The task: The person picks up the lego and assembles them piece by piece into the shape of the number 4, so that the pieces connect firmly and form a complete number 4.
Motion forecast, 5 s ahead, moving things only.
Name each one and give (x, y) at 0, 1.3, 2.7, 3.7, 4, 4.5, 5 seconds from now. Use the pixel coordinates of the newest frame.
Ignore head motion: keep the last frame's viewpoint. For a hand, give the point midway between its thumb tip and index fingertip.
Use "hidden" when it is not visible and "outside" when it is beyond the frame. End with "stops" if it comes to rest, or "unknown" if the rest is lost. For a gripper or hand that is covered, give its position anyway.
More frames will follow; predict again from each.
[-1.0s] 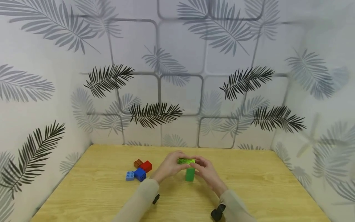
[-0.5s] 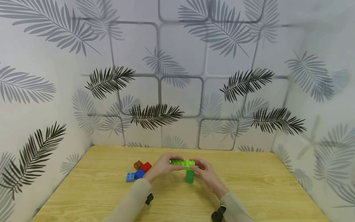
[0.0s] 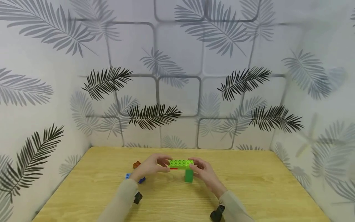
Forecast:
red lego brick: hidden (146, 168) (151, 162) (165, 153) (171, 153) (180, 153) (186, 156)
left hand: (173, 160) (151, 162) (155, 155) (169, 147) (175, 147) (185, 146) (189, 149)

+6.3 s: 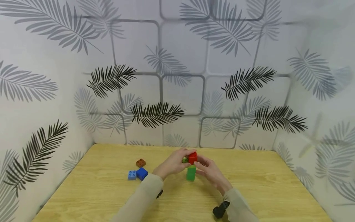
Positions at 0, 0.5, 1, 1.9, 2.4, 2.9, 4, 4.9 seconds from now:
dark blue lego brick: (142, 174) (142, 174) (142, 174) (142, 174) (142, 174) (144, 174) (159, 160) (177, 155)
left hand: (194, 153) (194, 153) (189, 154) (167, 162) (156, 165) (151, 171) (164, 156) (179, 151)

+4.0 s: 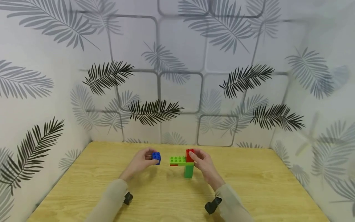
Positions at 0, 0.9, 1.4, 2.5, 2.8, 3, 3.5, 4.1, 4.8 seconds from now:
dark blue lego brick: (156, 158) (174, 154) stops
left hand: (161, 154) (177, 149) (178, 153) (177, 153) (177, 152) (177, 152) (172, 151) (154, 150) (143, 153)

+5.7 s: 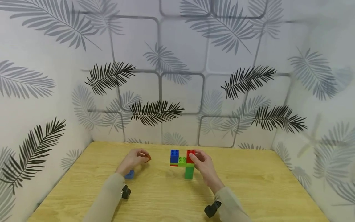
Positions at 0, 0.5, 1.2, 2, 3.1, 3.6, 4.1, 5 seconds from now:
brown lego brick: (148, 158) (163, 146) (174, 146) (187, 149) (191, 151) stops
left hand: (152, 153) (165, 142) (176, 143) (187, 145) (192, 147) (191, 149) (192, 149) (170, 142)

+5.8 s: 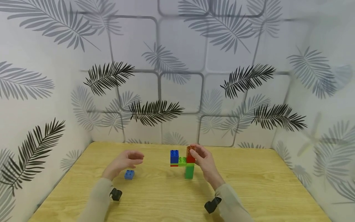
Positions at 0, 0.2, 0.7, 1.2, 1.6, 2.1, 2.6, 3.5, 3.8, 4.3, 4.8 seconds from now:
light blue lego brick: (129, 175) (129, 175) (129, 175) (131, 174) (135, 173) (141, 164) (150, 157) (166, 149) (170, 149) (174, 151) (174, 152)
left hand: (147, 154) (142, 156) (139, 166) (139, 171) (143, 169) (149, 159) (157, 152) (172, 145) (175, 146) (179, 147) (178, 150)

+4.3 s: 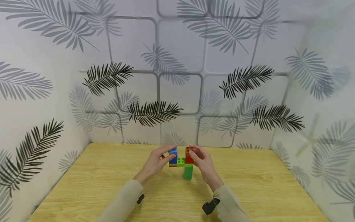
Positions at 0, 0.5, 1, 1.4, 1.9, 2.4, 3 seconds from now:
left hand: (177, 147) (176, 151) (176, 150) (172, 145) (173, 149) (172, 155) (173, 156)
right hand: (190, 146) (189, 145) (189, 146) (188, 151) (187, 155) (188, 161) (188, 162)

